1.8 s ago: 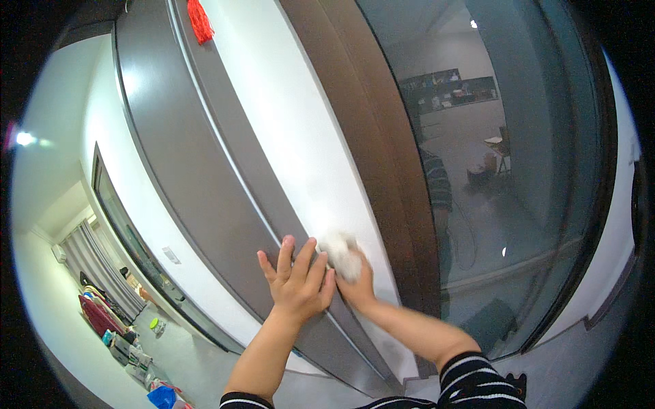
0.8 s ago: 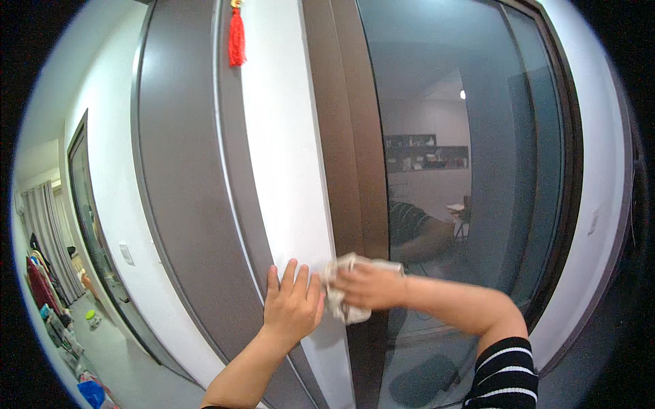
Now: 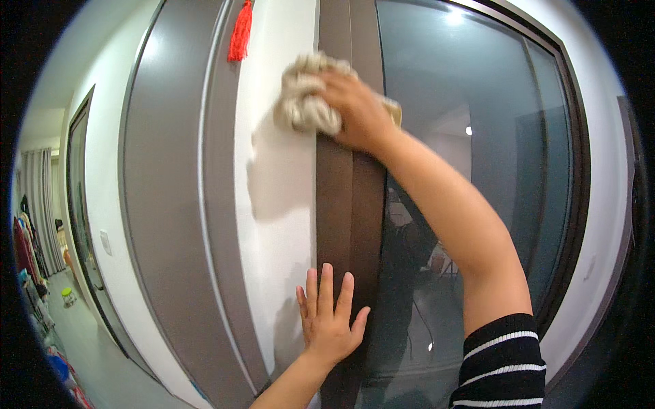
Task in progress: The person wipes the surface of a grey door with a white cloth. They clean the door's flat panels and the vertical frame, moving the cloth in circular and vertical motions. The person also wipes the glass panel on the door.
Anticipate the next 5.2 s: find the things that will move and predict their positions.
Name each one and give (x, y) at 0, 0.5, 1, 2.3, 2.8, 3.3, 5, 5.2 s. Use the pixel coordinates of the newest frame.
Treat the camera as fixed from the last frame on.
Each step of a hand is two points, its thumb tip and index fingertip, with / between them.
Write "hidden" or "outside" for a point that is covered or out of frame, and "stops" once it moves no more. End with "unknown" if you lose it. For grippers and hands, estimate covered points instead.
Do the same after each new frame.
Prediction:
white cloth: (312, 94) outside (422, 32) (389, 121) (535, 79) (341, 46) (569, 104) (519, 83)
left hand: (363, 310)/(348, 275) (366, 267)/(350, 235) (359, 263)/(349, 231) (343, 264)/(341, 232) (348, 263)/(347, 232) unknown
right hand: (321, 118)/(310, 96) outside (423, 13)/(428, 8) (392, 159)/(392, 138) (510, 71)/(530, 72) (325, 61)/(328, 38) (554, 93)/(561, 98) (477, 46)/(478, 42)

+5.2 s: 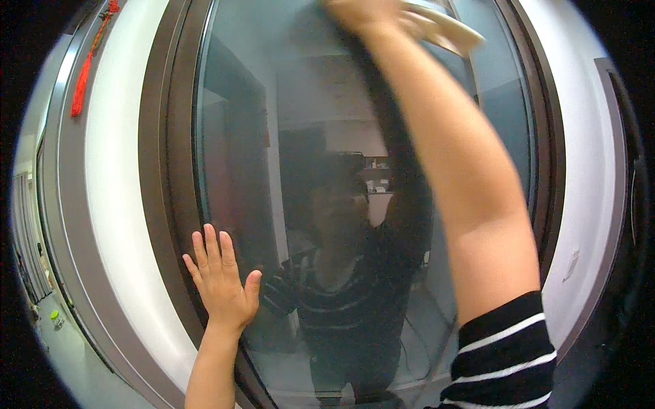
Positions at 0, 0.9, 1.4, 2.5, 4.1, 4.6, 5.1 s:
white cloth: (435, 26) outside outside (513, 87) (165, 141) (205, 41) (187, 216)
left hand: (261, 268)/(227, 230) (269, 283)/(234, 245) (270, 283)/(236, 243) (263, 273)/(230, 238) (216, 303)/(189, 278) (215, 304)/(189, 280) (217, 305)/(197, 281)
right hand: outside outside outside (492, 100)/(506, 90) (191, 149)/(170, 139) (155, 56)/(170, 41) (178, 241)/(162, 206)

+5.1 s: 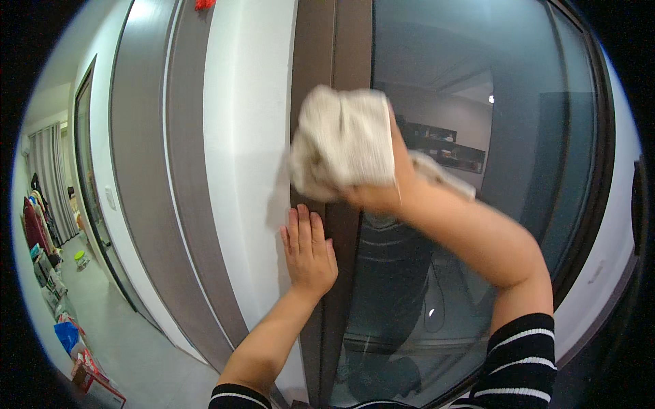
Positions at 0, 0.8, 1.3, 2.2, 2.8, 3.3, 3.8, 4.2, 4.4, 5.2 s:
white cloth: (343, 141) (325, 302) (324, 310) (265, 370) (258, 363) (248, 329) (259, 373) (273, 362) (252, 372) (175, 292)
left hand: (327, 242)/(313, 214) (313, 369)/(323, 351) (246, 367)/(250, 353) (202, 297)/(180, 270) (206, 295)/(183, 267) (207, 297)/(183, 270) (204, 296)/(181, 268) (206, 296)/(182, 269) (202, 306)/(181, 271) (176, 282)/(167, 266)
right hand: (323, 167)/(312, 126) (305, 305)/(307, 284) (298, 301)/(306, 291) (245, 370)/(255, 362) (240, 367)/(252, 356) (227, 338)/(240, 328) (274, 362)/(272, 359) (264, 365)/(269, 366) (255, 367)/(254, 362) (170, 281)/(195, 247)

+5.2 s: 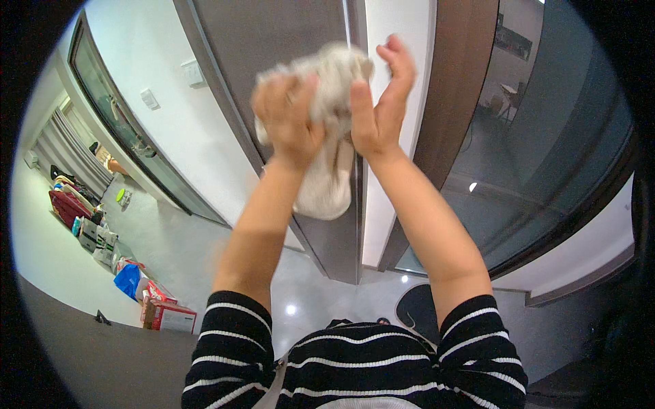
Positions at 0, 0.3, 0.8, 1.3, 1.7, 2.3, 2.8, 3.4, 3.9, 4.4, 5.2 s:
white cloth: (325, 118) (339, 230) (284, 122) (234, 94) (269, 168) (217, 74) (217, 135) (317, 241) (267, 190) (303, 220) (335, 197)
left hand: (321, 107)/(319, 84) (330, 223)/(339, 214) (316, 142)/(292, 124) (242, 101)/(212, 89) (279, 170)/(250, 161) (206, 55)/(185, 55) (230, 151)/(217, 142) (317, 231)/(306, 221) (262, 183)/(254, 180) (310, 233)/(301, 221) (296, 192)/(335, 182)
right hand: (352, 87)/(381, 49) (344, 127)/(364, 81) (342, 113)/(355, 76) (345, 115)/(359, 79) (345, 114)/(358, 80) (345, 115)/(357, 81) (348, 113)/(361, 79) (346, 113)/(358, 80) (342, 113)/(356, 80) unknown

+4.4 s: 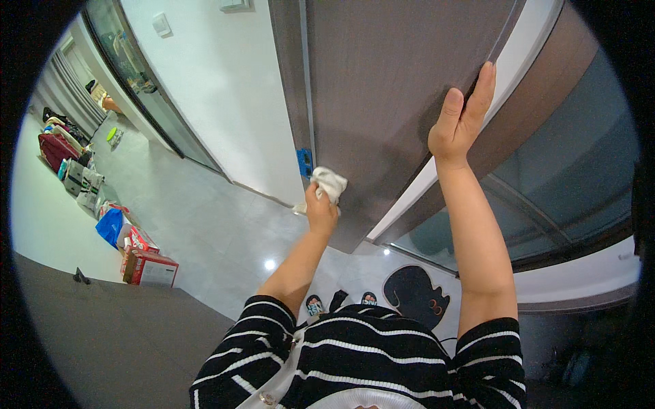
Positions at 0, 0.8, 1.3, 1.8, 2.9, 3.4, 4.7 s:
white cloth: (326, 186) (410, 179) (374, 221) (369, 176) (379, 217) (377, 229) (395, 219)
left hand: (332, 201)/(325, 188) (382, 168)/(411, 161) (372, 147)/(389, 120) (367, 145)/(390, 124) (405, 170)/(396, 129) (407, 173)/(398, 127) (391, 155)/(393, 125)

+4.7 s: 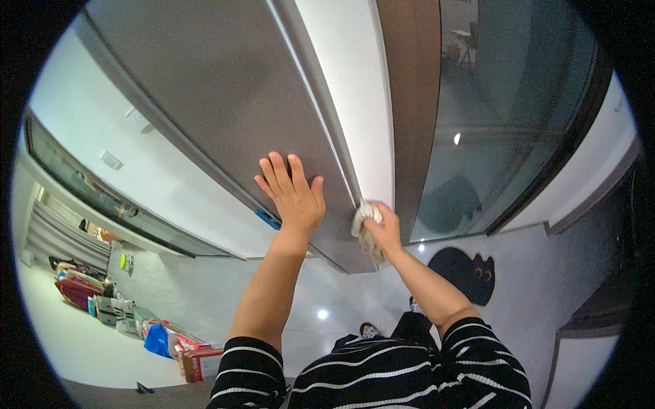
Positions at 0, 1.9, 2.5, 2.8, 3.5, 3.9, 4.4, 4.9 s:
white cloth: (366, 225) (240, 122) (174, 115) (274, 217) (243, 193) (172, 122) (271, 217) (175, 144)
left hand: (315, 176)/(291, 154) (289, 125)/(254, 113) (198, 101)/(164, 110) (284, 207)/(268, 203) (237, 184)/(224, 182) (156, 111)/(157, 106) (249, 201)/(254, 206) (162, 138)/(179, 133)
right hand: (365, 220)/(367, 201) (225, 46)/outside (235, 50)/outside (236, 48)/outside (231, 48)/outside (248, 41)/outside (251, 41)/outside (239, 43)/outside

